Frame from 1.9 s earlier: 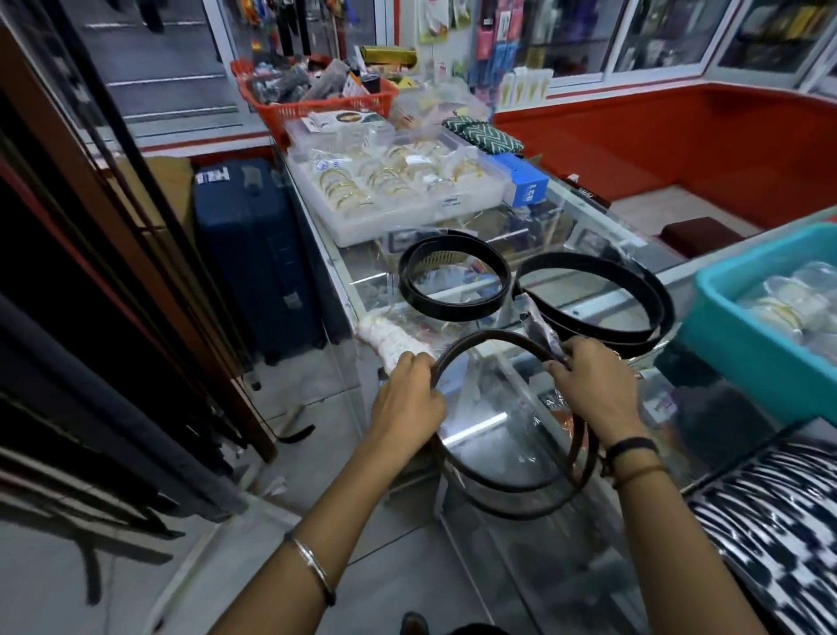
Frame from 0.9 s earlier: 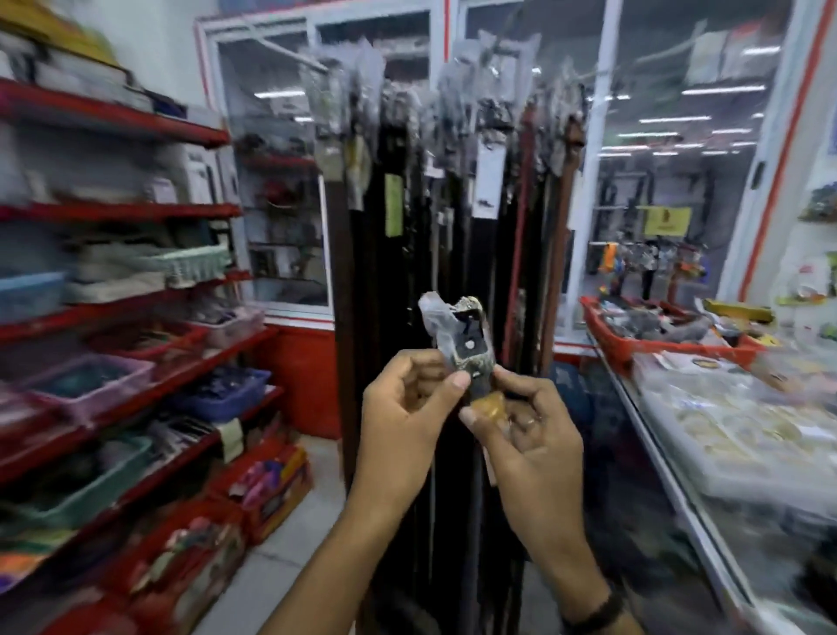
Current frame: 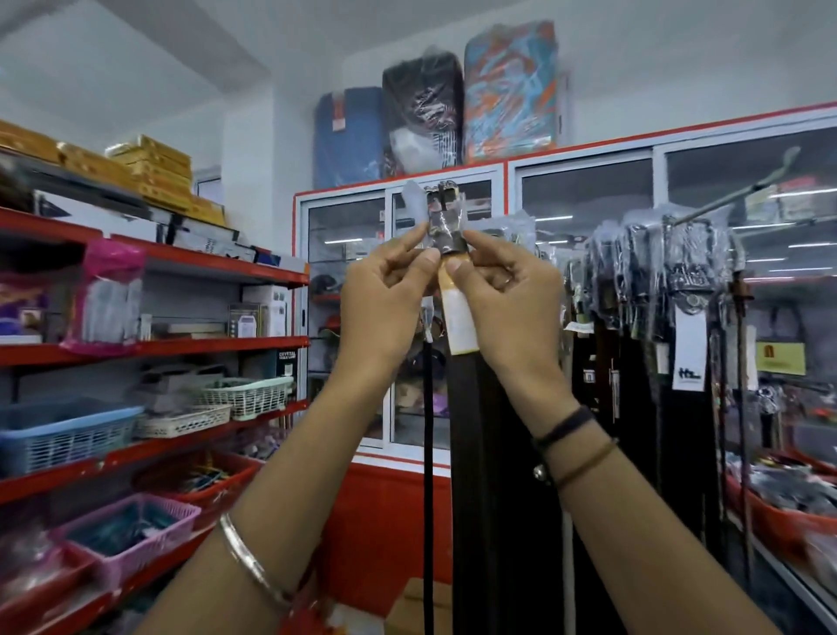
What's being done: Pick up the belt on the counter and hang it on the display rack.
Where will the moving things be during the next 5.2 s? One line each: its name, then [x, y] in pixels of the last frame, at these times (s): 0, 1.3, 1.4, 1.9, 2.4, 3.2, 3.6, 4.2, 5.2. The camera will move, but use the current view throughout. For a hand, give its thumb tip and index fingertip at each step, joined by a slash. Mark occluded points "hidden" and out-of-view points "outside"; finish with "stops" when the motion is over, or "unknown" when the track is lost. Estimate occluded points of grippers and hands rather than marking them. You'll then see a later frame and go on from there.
dark brown belt with yellow-white tag: [468, 445] [489, 470] [492, 474] [512, 528] stops
left hand: [434, 252]/[426, 220] [454, 307]/[452, 269] [462, 314]/[458, 275] [821, 542]/[825, 502] outside outside outside outside [786, 207]/[786, 154]
right hand: [452, 259]/[463, 227] [478, 300]/[481, 271] [496, 307]/[496, 280] outside outside outside outside outside [818, 233]/outside

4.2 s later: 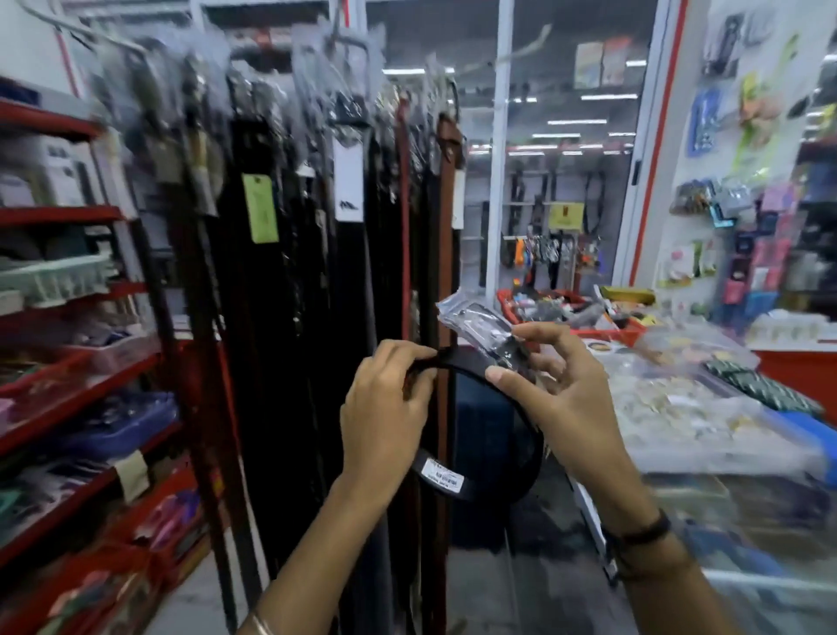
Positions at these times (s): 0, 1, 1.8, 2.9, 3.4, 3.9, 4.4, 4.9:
black belt with silver buckle: [481, 487] [336, 237] [342, 280] hidden hidden hidden hidden [366, 372]
black belt with tan buckle tag: outside outside outside outside outside outside outside [530, 524]
left hand: [429, 368]/[435, 352] [328, 20]/outside [328, 100]/[326, 50] outside outside outside/[823, 598] [597, 509]/[587, 485] [430, 364]/[447, 353]
right hand: [487, 375]/[509, 337] [344, 50]/outside [358, 122]/[370, 74] outside outside outside [740, 490]/[768, 489] [519, 359]/[533, 320]

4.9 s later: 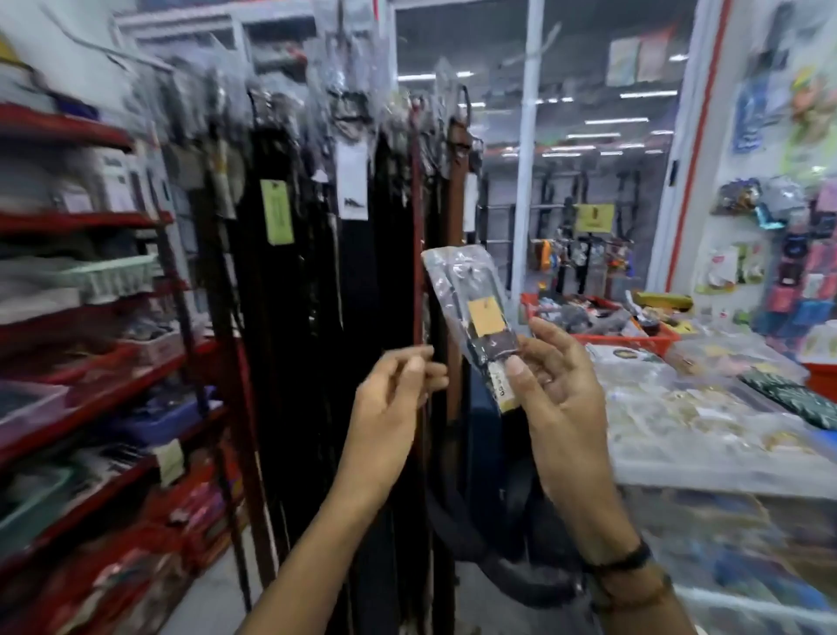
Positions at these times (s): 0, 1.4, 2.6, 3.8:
black belt with tan buckle tag: [510, 524] [370, 276] [361, 310] [361, 310]
left hand: [421, 361]/[439, 351] [331, 76]/[322, 35] [296, 160]/[297, 110] [179, 167]/[162, 112]
right hand: [509, 358]/[523, 320] [366, 102]/[378, 59] [344, 168]/[344, 125] [225, 267]/[218, 223]

